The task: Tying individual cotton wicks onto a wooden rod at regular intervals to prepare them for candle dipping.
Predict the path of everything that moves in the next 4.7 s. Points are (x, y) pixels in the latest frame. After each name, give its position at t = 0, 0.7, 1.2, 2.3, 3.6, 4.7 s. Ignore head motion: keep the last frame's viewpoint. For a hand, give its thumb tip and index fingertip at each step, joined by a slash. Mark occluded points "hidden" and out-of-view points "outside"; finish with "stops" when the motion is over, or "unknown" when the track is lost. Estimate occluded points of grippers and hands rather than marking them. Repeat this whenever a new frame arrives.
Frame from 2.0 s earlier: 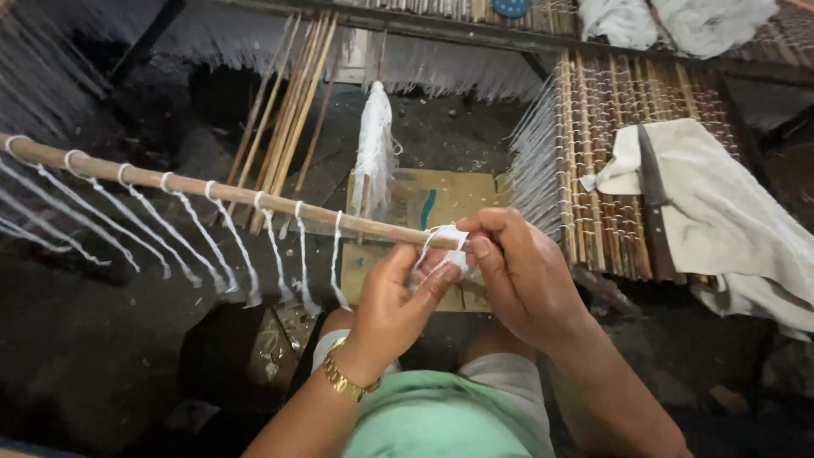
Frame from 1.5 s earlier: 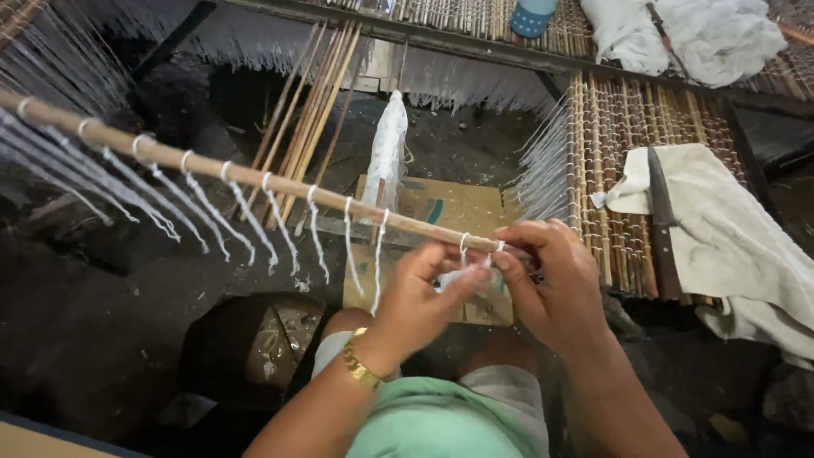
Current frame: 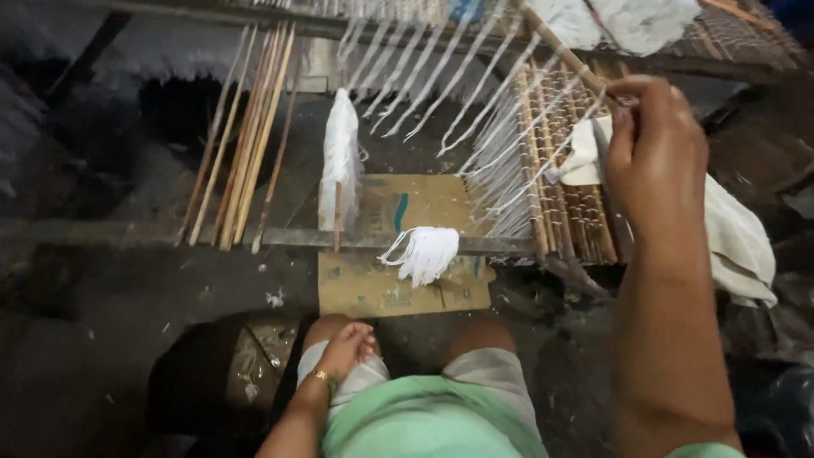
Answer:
wooden rod with wicks: (549, 38) (509, 132) (520, 134) (516, 154) stops
wooden rod: hidden hidden (285, 144) (285, 144) (280, 147) (461, 259)
bundle of white cotton wicks: (427, 252) (427, 252) (427, 252) (441, 211) (236, 276) (279, 249)
left hand: (367, 330)/(371, 333) (367, 327)/(370, 328) (366, 327)/(370, 328) (418, 196)/(408, 200) (235, 242)/(230, 218) (266, 208)/(259, 186)
right hand: (624, 117)/(614, 96) (526, 243)/(519, 221) (523, 231)/(518, 219) (447, 215)/(448, 185) (256, 213)/(248, 214) (597, 316)/(598, 326)

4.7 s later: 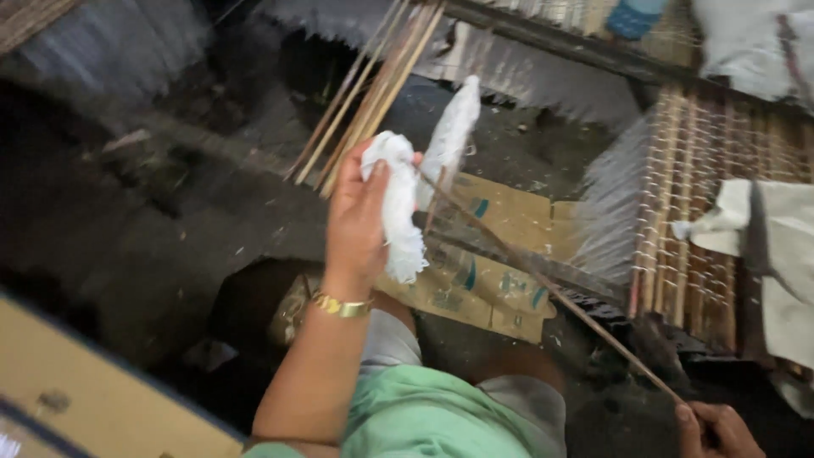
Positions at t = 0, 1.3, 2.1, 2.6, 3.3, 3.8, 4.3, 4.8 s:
wooden rod: (547, 282) (537, 294) (503, 265) (525, 265) (483, 230) (469, 210) (454, 205) (446, 203)
bundle of white cotton wicks: (398, 206) (404, 211) (444, 224) (544, 318) (536, 313) (540, 303) (542, 292) (536, 302)
left hand: (385, 164)/(384, 142) (383, 175)/(395, 152) (441, 193)/(441, 169) (506, 237)/(524, 252) (547, 299)/(545, 285) (499, 248)/(513, 247) (540, 293)/(535, 280) (545, 281)/(545, 273)
right hand: (685, 403)/(680, 414) (673, 409)/(670, 416) (629, 366)/(615, 356) (552, 302)/(553, 276) (587, 284)/(584, 278) (574, 281)/(581, 282) (578, 273)/(569, 271) (579, 267)/(577, 271)

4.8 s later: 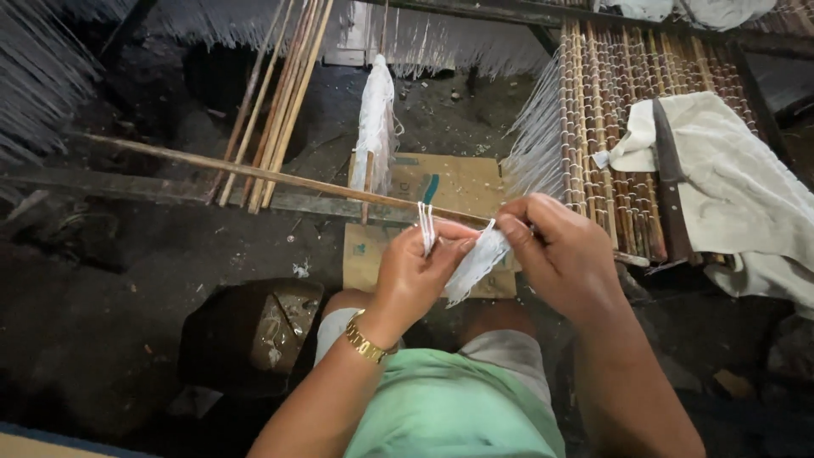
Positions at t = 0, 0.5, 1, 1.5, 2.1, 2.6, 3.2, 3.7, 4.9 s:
wooden rod: (350, 193) (363, 201) (365, 198) (375, 174) (434, 187) (401, 190) (348, 196) (319, 177) (394, 202)
bundle of white cotton wicks: (477, 263) (477, 261) (486, 257) (463, 266) (500, 259) (488, 262) (468, 266) (477, 249) (537, 296)
left hand: (479, 241)/(477, 234) (439, 232)/(441, 227) (418, 222)/(416, 214) (378, 191)/(393, 221) (287, 185)/(295, 171) (291, 240)/(316, 244) (409, 204)/(431, 196) (485, 242)/(469, 226) (522, 278)/(520, 285)
right hand: (501, 220)/(502, 224) (499, 231)/(505, 226) (516, 227)/(521, 224) (485, 220)/(490, 216) (526, 211)/(534, 210) unknown

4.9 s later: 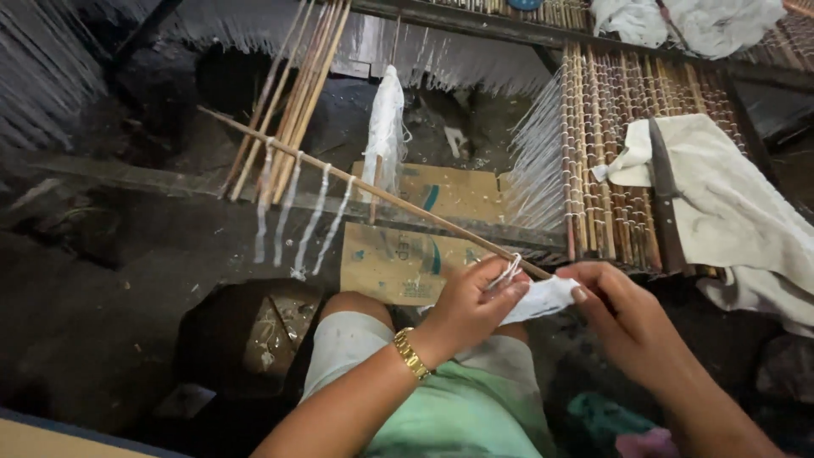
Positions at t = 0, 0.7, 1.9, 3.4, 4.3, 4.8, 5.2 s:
wooden rod: (401, 204) (364, 198) (335, 180) (320, 159) (354, 108) (337, 164) (334, 167)
bundle of white cotton wicks: (537, 299) (490, 262) (472, 256) (460, 250) (521, 217) (483, 260) (474, 252)
left hand: (523, 280)/(521, 287) (477, 237)/(481, 235) (464, 228)/(455, 208) (316, 176)/(330, 191) (454, 237)/(451, 247) (378, 184)/(383, 166) (365, 191)/(368, 174)
right hand: (579, 288)/(562, 276) (507, 245)/(520, 238) (488, 221)/(501, 219) (494, 206)/(493, 203) (552, 159)/(562, 156) (513, 204)/(523, 207) (508, 203)/(518, 205)

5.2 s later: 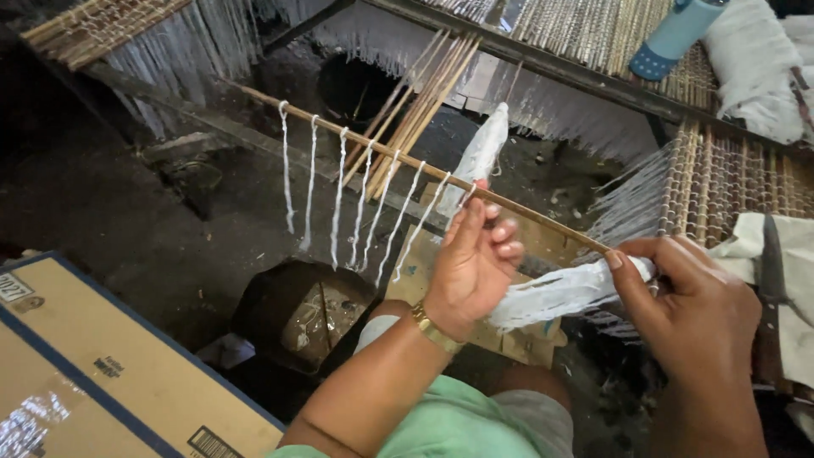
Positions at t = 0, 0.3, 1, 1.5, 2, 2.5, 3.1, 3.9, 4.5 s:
wooden rod: (452, 179) (438, 149) (436, 196) (435, 177) (441, 167) (444, 185) (463, 185) (443, 191) (441, 191)
bundle of white cotton wicks: (563, 293) (583, 288) (589, 306) (586, 308) (578, 309) (573, 309) (571, 301) (571, 307) (573, 310)
left hand: (478, 207)/(482, 193) (442, 256)/(442, 251) (587, 305)/(583, 284) (577, 290)/(575, 285) (580, 295)/(583, 287) (571, 287)/(573, 286) (556, 262)/(557, 273) (535, 270)/(536, 262) (523, 267)/(510, 256)
right hand: (614, 255)/(622, 261) (638, 255)/(638, 248) (632, 281)/(607, 276) (604, 282)/(607, 275) (612, 281)/(607, 273) (608, 282)/(603, 274) (609, 284)/(602, 277) (597, 283)/(605, 286) (607, 286)/(612, 289)

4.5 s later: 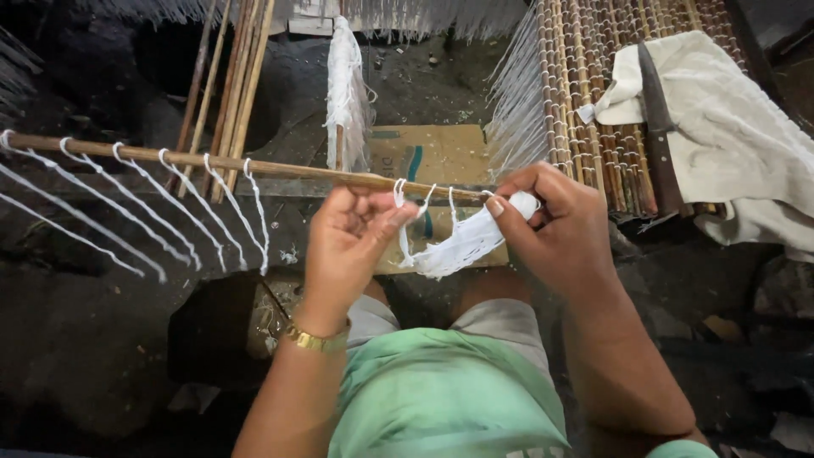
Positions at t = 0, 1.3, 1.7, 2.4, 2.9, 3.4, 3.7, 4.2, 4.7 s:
wooden rod: (273, 168) (260, 149) (289, 83) (273, 142) (257, 152) (260, 143) (262, 149) (233, 190) (180, 220)
bundle of white cotton wicks: (471, 238) (461, 222) (518, 217) (499, 238) (483, 223) (470, 225) (459, 232) (443, 239) (459, 204)
left hand: (403, 216)/(386, 208) (294, 185)/(307, 174) (316, 229)/(336, 245) (393, 204)/(395, 163) (481, 223)/(470, 205) (473, 225)/(454, 210) (421, 197)/(435, 206) (338, 194)/(356, 189) (221, 218)/(243, 216)
right hand: (495, 199)/(501, 200) (500, 188)/(512, 188) (576, 136)/(590, 141) (528, 186)/(540, 193) (514, 172)/(503, 190) (488, 194)/(481, 187) (487, 194)/(483, 190) (489, 210)/(487, 203) (469, 155)/(457, 140)

